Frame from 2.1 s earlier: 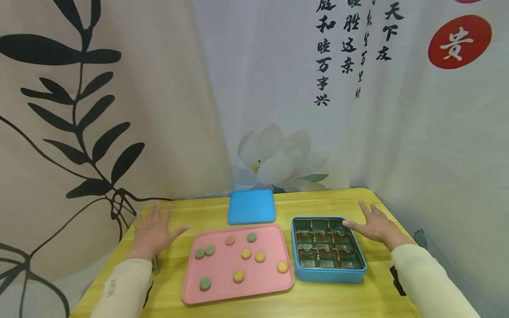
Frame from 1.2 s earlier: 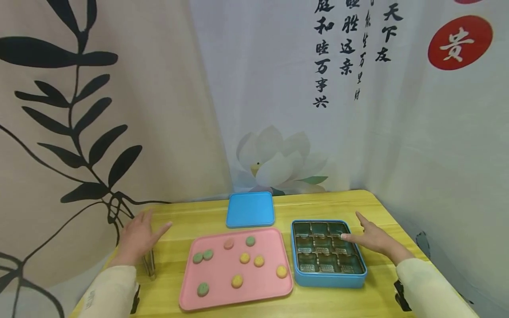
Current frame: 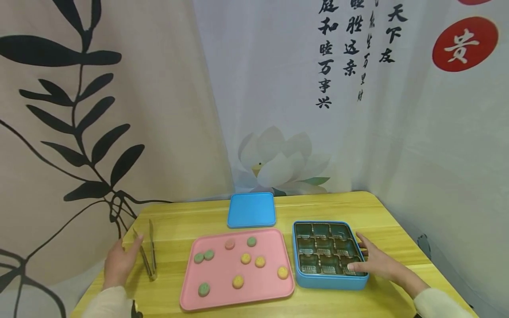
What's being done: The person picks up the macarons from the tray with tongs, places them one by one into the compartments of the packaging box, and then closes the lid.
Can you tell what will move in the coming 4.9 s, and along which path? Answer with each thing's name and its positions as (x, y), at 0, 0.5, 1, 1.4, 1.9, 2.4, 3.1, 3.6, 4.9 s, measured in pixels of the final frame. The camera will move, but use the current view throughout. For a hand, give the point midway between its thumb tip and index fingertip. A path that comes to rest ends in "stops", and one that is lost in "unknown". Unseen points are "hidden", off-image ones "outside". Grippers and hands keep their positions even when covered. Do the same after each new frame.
metal tongs: (148, 254) (148, 254) (147, 249) (145, 248) (146, 247) (146, 246) (141, 247) (132, 242) (168, 215)
left hand: (122, 236) (126, 246) (135, 251) (140, 254) (143, 255) (146, 257) (137, 261) (127, 259) (153, 230)

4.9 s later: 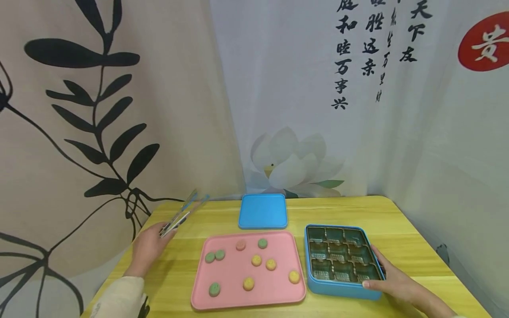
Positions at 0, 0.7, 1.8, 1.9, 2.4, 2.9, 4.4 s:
metal tongs: (182, 216) (200, 222) (216, 254) (218, 255) (223, 263) stops
left hand: (166, 228) (182, 232) (197, 263) (198, 265) (202, 273) stops

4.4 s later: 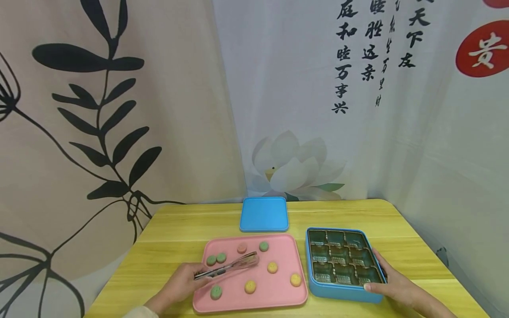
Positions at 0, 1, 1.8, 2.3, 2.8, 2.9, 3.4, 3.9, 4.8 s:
metal tongs: (227, 267) (234, 256) (263, 252) (281, 257) (292, 263) (294, 265) (295, 264) (284, 252) (244, 246)
yellow macaron: (254, 260) (263, 246) (291, 245) (309, 251) (320, 260) (323, 262) hidden hidden hidden
left hand: (205, 278) (211, 268) (237, 262) (256, 266) (267, 272) (268, 272) (269, 272) (260, 261) (223, 254)

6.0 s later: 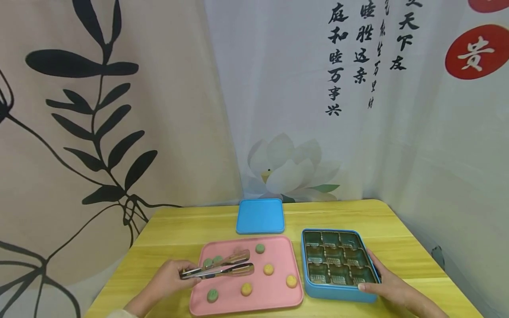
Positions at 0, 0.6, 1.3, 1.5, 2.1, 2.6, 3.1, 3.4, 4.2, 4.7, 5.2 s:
metal tongs: (216, 269) (214, 284) (214, 289) (214, 290) (215, 286) (217, 282) (228, 272) (239, 265) (284, 256) (304, 261) (308, 264)
yellow macaron: (247, 289) (247, 289) (247, 289) (246, 288) (246, 282) (247, 275) (257, 265) (268, 258) (313, 251) (332, 258) (338, 280)
left hand: (194, 276) (191, 292) (190, 297) (190, 299) (191, 296) (197, 292) (204, 283) (216, 274) (260, 263) (278, 268) (281, 271)

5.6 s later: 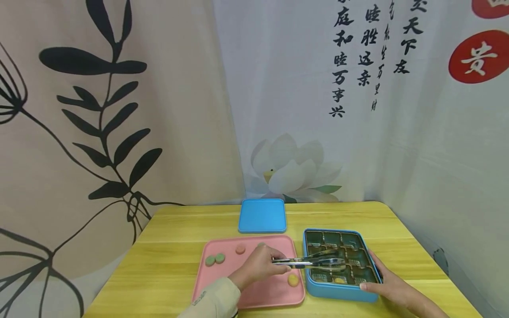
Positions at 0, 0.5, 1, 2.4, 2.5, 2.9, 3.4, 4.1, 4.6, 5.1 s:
metal tongs: (309, 261) (300, 254) (284, 251) (211, 260) (207, 263) (196, 273) (185, 283) (180, 293) (180, 292) (181, 285)
green macaron: (215, 292) (215, 292) (215, 292) (215, 292) (215, 292) (215, 292) (215, 292) (215, 292) (215, 287) (212, 275)
left hand: (282, 268) (274, 264) (261, 260) (190, 269) (186, 271) (174, 281) (162, 290) (157, 301) (157, 300) (159, 295)

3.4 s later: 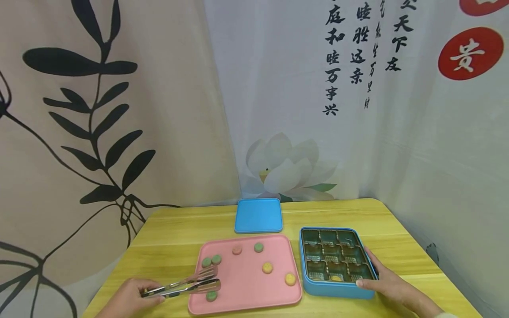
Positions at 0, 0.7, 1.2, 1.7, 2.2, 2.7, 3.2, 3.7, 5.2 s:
metal tongs: (181, 286) (176, 297) (176, 295) (177, 288) (185, 280) (206, 264) (237, 250) (273, 245) (332, 260)
green macaron: (212, 295) (212, 295) (211, 289) (209, 277) (216, 268) (236, 255) (264, 243) (301, 240) (361, 261)
left hand: (158, 294) (153, 306) (153, 305) (155, 299) (163, 290) (185, 274) (216, 258) (252, 253) (304, 264)

